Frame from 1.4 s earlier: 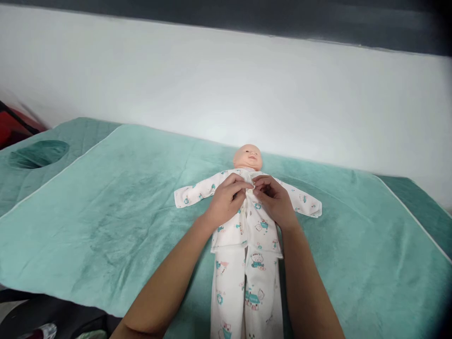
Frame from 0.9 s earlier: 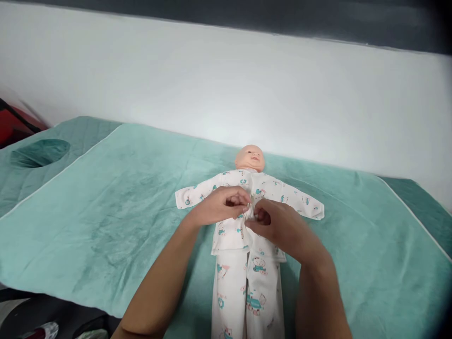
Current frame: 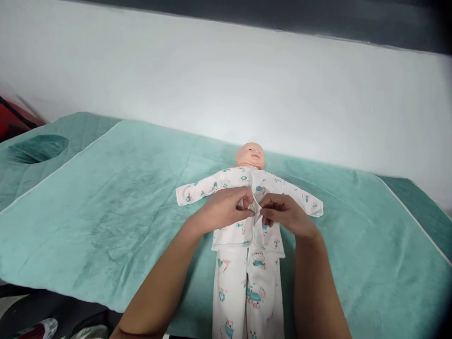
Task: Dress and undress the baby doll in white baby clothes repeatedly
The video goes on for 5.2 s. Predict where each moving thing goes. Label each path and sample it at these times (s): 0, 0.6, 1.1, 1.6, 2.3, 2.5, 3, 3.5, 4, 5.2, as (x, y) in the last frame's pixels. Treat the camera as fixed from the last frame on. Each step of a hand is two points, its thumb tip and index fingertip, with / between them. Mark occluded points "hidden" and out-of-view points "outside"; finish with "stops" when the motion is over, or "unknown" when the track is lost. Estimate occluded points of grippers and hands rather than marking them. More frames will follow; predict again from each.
left hand: (250, 212)/(251, 208) (259, 215)/(258, 211) (259, 215)/(255, 211) (258, 215)/(254, 211) (257, 215)/(255, 210) (257, 212)/(253, 210) (250, 215)/(252, 210) (243, 216)/(248, 213) (250, 215)/(249, 210) (256, 202)/(246, 211)
right hand: (259, 210)/(260, 214) (262, 208)/(263, 215) (259, 208)/(261, 216) (260, 210)/(258, 218) (256, 220)/(258, 215) (254, 218)/(258, 213) (254, 216)/(259, 212) (253, 216)/(257, 212) (255, 217)/(256, 212) (261, 207)/(256, 205)

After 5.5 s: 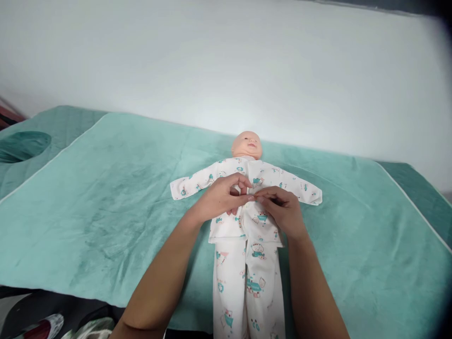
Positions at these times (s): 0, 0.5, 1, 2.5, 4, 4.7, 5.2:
white printed baby pants: (247, 280) (247, 280) (247, 280) (247, 280) (247, 280) (250, 300) (247, 292)
left hand: (256, 198)/(251, 191) (252, 193)/(253, 189) (213, 178)/(217, 175) (217, 245)/(222, 234) outside (244, 255)/(256, 246) (223, 208)/(220, 205)
right hand: (259, 197)/(256, 197) (276, 184)/(272, 182) (288, 188)/(287, 179) (284, 246)/(287, 252) outside (268, 256)/(259, 250) (282, 204)/(281, 216)

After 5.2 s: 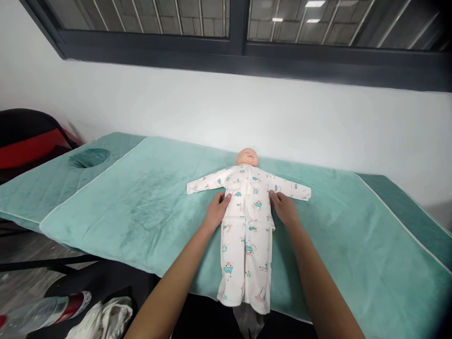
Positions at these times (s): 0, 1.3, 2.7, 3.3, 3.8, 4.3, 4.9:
white printed baby shirt: (247, 194) (252, 185) stops
white printed baby pants: (246, 258) (247, 240) stops
crumpled white baby clothes bundle: (105, 319) (105, 319) (105, 319) (150, 280) (198, 237) (323, 213) (319, 225)
left hand: (229, 196)/(227, 197) (227, 188)/(225, 182) unknown
right hand: (271, 193)/(272, 205) (283, 188)/(281, 188) (300, 198)/(294, 197) (297, 200)/(293, 200) (224, 264)/(245, 214) (330, 220)/(342, 196) (281, 187)/(280, 183)

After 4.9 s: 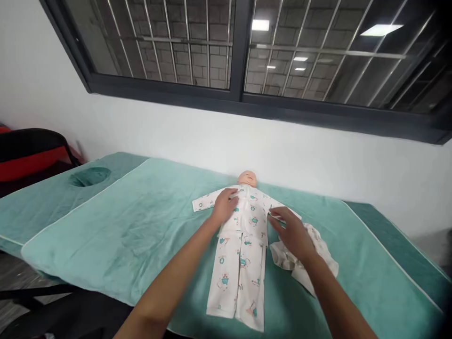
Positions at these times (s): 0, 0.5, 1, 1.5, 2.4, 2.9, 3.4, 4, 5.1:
left hand: (235, 198)/(239, 192) (240, 190)/(247, 186) (242, 196)/(247, 197) (244, 200)/(248, 198) (241, 207)/(246, 209) (246, 214)/(246, 213) (246, 207)/(248, 208) (246, 205)/(248, 208) (238, 199)/(238, 203)
right hand: (271, 216)/(270, 211) (247, 188)/(249, 194) (246, 200)/(250, 207) (250, 203)/(249, 209) (243, 213)/(251, 218) (251, 216)/(258, 220) (250, 211)/(258, 215) (251, 210)/(256, 216) (255, 205)/(257, 210)

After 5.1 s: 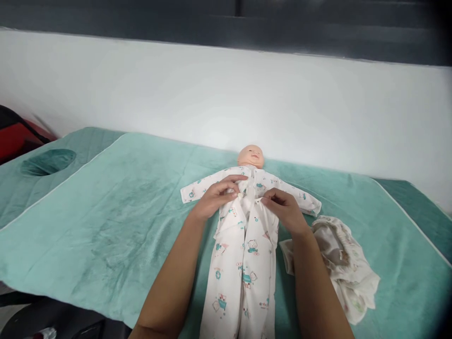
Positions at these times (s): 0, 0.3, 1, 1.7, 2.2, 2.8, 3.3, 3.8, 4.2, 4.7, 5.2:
baby doll: (250, 167) (250, 167) (250, 167) (250, 167) (249, 164) (256, 161) (261, 160) (252, 166) (251, 170) (249, 170) (246, 171)
white printed baby shirt: (249, 192) (273, 196) (273, 211) (199, 207) (192, 210) (197, 210) (208, 212) (203, 212) (286, 215) (291, 220) (294, 221)
left hand: (239, 194)/(239, 197) (221, 179)/(223, 182) (223, 177)/(225, 170) (207, 180)/(213, 174) (207, 179)/(213, 174) (201, 180)/(206, 176) (199, 190)/(204, 183) (203, 189)/(206, 181) (202, 189)/(203, 174) (275, 190)/(278, 179) (270, 194)/(274, 185)
right hand: (263, 199)/(267, 205) (281, 195)/(282, 200) (299, 183)/(298, 192) (306, 227)/(303, 219) (219, 184)/(220, 179) (221, 183)/(223, 177) (229, 176)/(229, 169) (225, 179)/(225, 172) (309, 201)/(313, 195) (316, 197)/(316, 202) (329, 197)/(325, 199)

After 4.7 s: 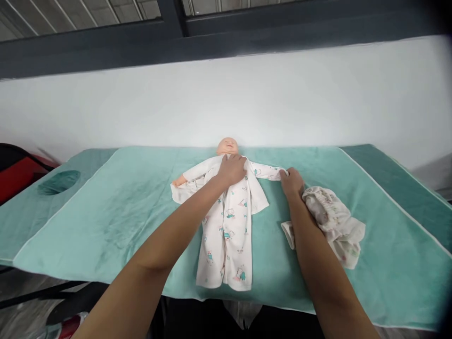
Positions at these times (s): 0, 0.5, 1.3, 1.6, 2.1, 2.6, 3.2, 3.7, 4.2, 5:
baby doll: (225, 158) (222, 160) (217, 159) (207, 152) (215, 163) (210, 168) stops
white printed baby shirt: (256, 188) (257, 188) (256, 187) (252, 190) (257, 194) (245, 190) stops
white printed baby pants: (227, 231) (227, 231) (227, 231) (227, 231) (227, 231) (227, 231) (217, 225) (217, 230) (218, 238) (221, 247)
left hand: (244, 169)/(246, 160) (242, 174)/(246, 166) (242, 167)/(247, 162) (227, 160)/(233, 157) (245, 170)/(245, 165) (196, 176)/(200, 173) (197, 177)/(199, 176) (196, 178)/(201, 188) (203, 198)/(197, 197) (204, 227)/(202, 217)
right hand: (284, 170)/(285, 175) (293, 168)/(292, 170) (277, 175)/(277, 171) (286, 174)/(287, 170) (273, 168)/(275, 161) (255, 178)/(260, 165) (230, 174)/(233, 175) (233, 177)/(235, 184) (233, 190)/(240, 194) (236, 218)/(240, 215)

